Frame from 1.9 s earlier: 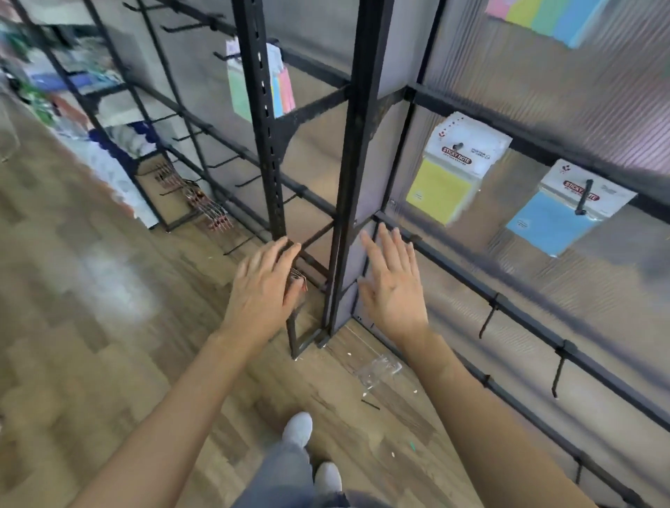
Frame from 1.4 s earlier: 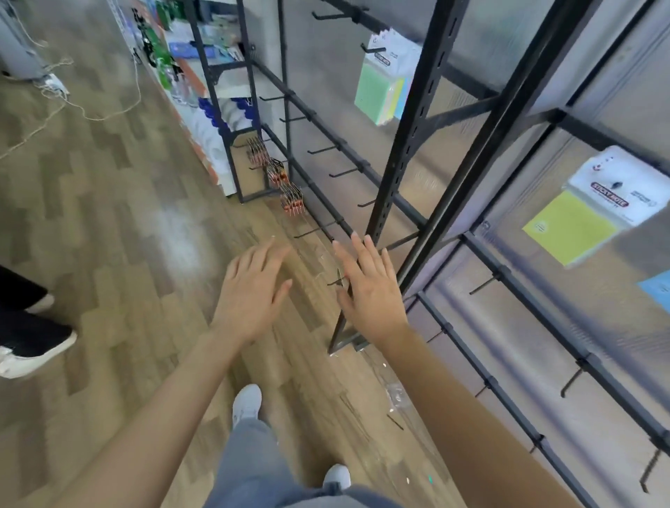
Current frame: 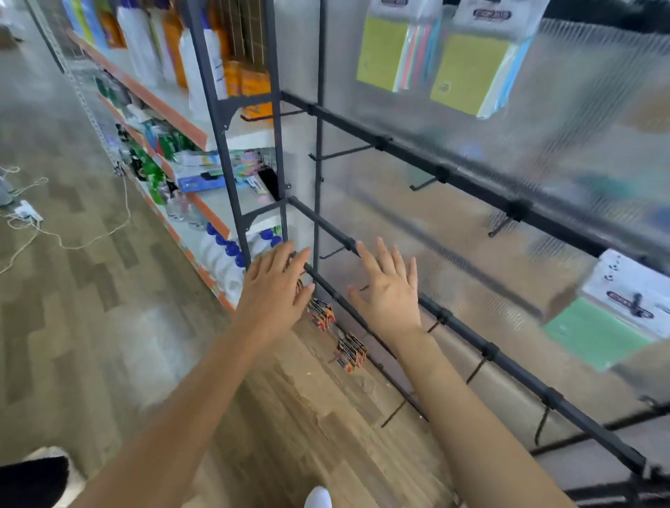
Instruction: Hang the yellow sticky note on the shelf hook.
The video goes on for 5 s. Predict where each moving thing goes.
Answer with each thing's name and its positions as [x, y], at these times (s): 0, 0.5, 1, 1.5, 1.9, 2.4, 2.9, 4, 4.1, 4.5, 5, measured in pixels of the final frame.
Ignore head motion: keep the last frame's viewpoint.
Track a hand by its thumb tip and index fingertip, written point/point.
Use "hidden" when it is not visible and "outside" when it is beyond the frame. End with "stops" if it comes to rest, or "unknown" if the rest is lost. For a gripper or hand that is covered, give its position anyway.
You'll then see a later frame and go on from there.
yellow sticky note pack: [387, 40] [387, 40] [387, 40] [388, 35] [376, 27] [339, 31] [326, 55] [410, 275] [426, 300] [528, 463] outside
pale yellow sticky note pack: [476, 58] [476, 58] [476, 58] [485, 61] [473, 56] [440, 58] [416, 91] [482, 340] [504, 375] outside outside
left hand: [309, 281]/[307, 247] [351, 154]/[353, 132] [371, 29]/outside outside outside outside outside/[328, 0] [418, 238]/[411, 240] [433, 263]/[427, 265] [544, 419]/[528, 419] outside
right hand: [353, 278]/[362, 234] [409, 179]/[427, 134] [482, 52]/outside outside outside outside [451, 19]/[445, 24] [537, 327]/[524, 334] [562, 367]/[550, 373] outside outside

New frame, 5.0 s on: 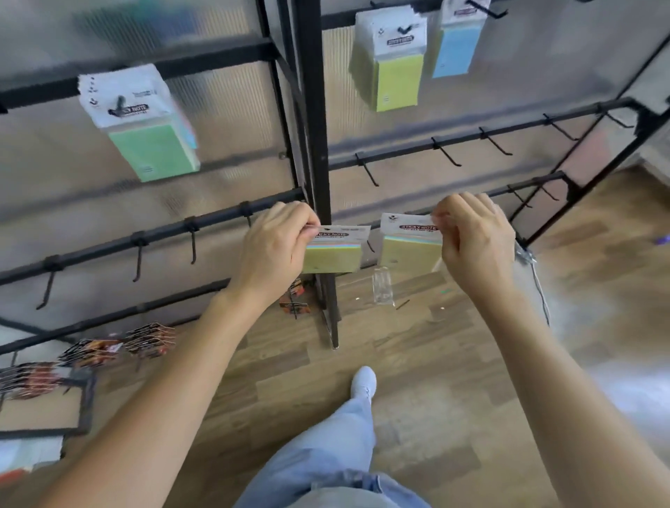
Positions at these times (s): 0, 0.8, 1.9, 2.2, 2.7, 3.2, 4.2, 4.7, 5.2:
yellow sticky note pack: [335, 249] [458, 187] [440, 106] [411, 72] [407, 68] [400, 71] hidden hidden hidden
pale yellow sticky note pack: [410, 243] [521, 177] [494, 98] [474, 83] [473, 78] [473, 74] [397, 70] stops
left hand: [312, 224]/[309, 231] [451, 158]/[444, 167] [431, 73]/[423, 83] [400, 37]/[394, 47] [395, 24]/[393, 33] [387, 36]/[377, 30] [372, 104]/[352, 74] [372, 107]/[352, 78] [370, 110]/[352, 82]
right hand: [451, 218]/[442, 221] [564, 153]/[555, 158] [519, 55]/[515, 65] [494, 42]/[494, 50] [492, 32]/[491, 44] [492, 26]/[490, 39] [415, 17]/[404, 23] [415, 19]/[406, 25] [420, 26]/[418, 18]

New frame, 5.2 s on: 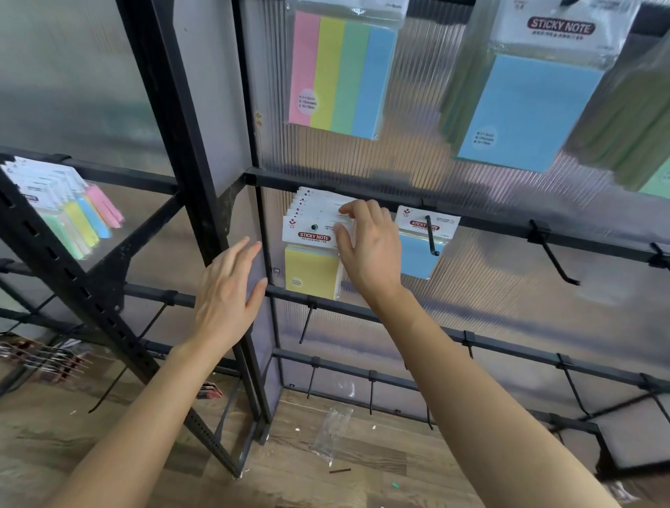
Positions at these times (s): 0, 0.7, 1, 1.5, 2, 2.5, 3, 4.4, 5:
left hand: [262, 280]/[255, 246] [273, 315]/[267, 278] [281, 369]/[268, 330] outside/[133, 498] outside outside outside outside outside
right hand: [339, 226]/[345, 216] [352, 293]/[359, 250] [358, 347]/[359, 297] [253, 473]/[226, 418] outside outside outside outside outside

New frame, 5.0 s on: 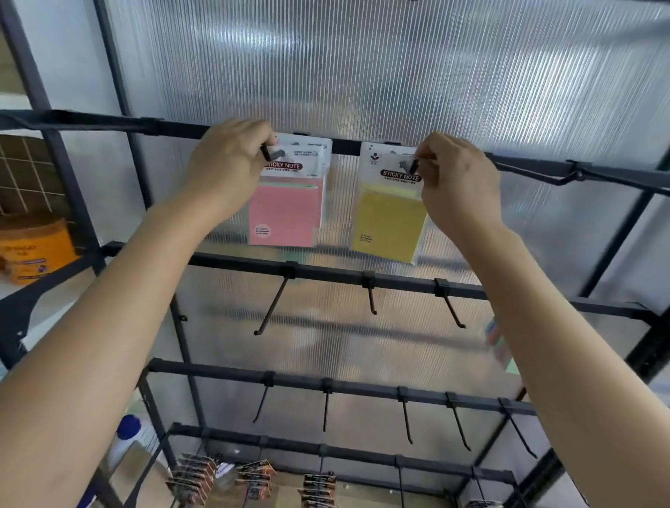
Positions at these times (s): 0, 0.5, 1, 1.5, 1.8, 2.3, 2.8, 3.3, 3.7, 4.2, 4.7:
pink sticky note pack: [286, 197] [265, 209] [290, 266] [374, 368] [456, 412] outside outside outside outside outside outside
yellow sticky note pack: [390, 205] [399, 215] [394, 281] [447, 394] [517, 438] outside outside outside outside outside outside
left hand: [266, 147]/[267, 148] [256, 148]/[254, 149] [275, 212]/[269, 219] [358, 323]/[353, 328] [431, 362]/[420, 365] [641, 477]/[617, 475] outside outside outside outside outside
right hand: [430, 156]/[420, 159] [443, 159]/[435, 161] [431, 236]/[426, 240] [486, 360]/[475, 365] [566, 412]/[552, 414] outside outside outside outside outside outside

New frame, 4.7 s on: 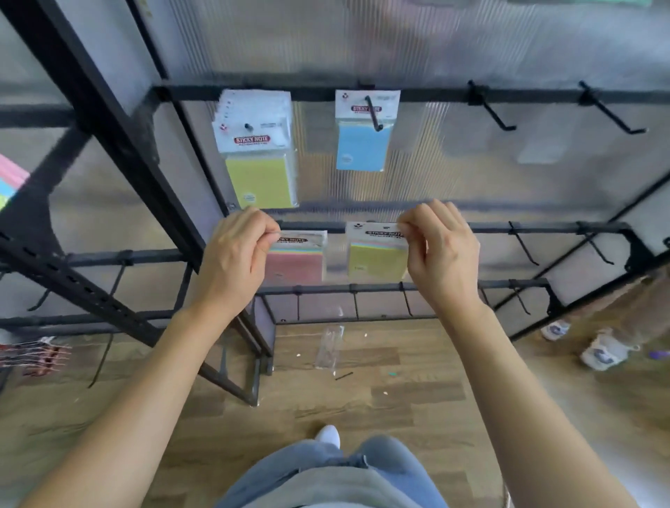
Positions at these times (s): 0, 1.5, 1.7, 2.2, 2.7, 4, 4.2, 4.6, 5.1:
pink sticky note pack: [295, 258] [457, 182] [455, 181] [464, 167] [467, 163] outside outside outside outside
yellow sticky note pack: [377, 251] [490, 162] [485, 164] [466, 130] stops
left hand: [269, 226]/[270, 236] [418, 158]/[413, 172] [415, 154]/[415, 164] [424, 145]/[426, 155] [430, 141]/[430, 151] [667, 137]/[661, 150] outside outside outside
right hand: [412, 218]/[408, 228] [532, 126]/[527, 132] [526, 127]/[521, 133] [502, 94]/[500, 98] [503, 102]/[515, 85] outside outside outside outside

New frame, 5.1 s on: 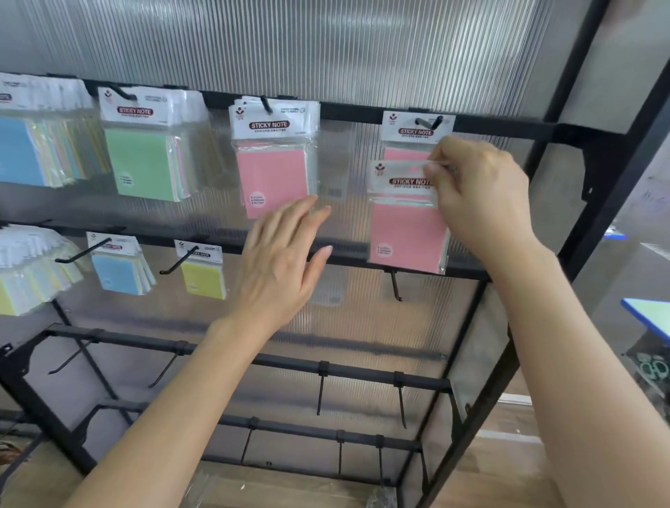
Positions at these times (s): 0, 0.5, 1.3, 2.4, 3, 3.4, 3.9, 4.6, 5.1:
pink sticky note pack: [409, 218] [431, 180] [408, 162] [381, 194] hidden hidden hidden hidden hidden
left hand: [326, 239]/[319, 208] [329, 233]/[323, 201] [329, 235]/[327, 200] [201, 371]/[194, 328] outside outside outside outside outside
right hand: [432, 158]/[434, 162] [464, 111]/[456, 119] [439, 114]/[444, 114] [250, 354]/[246, 307] outside outside outside outside outside

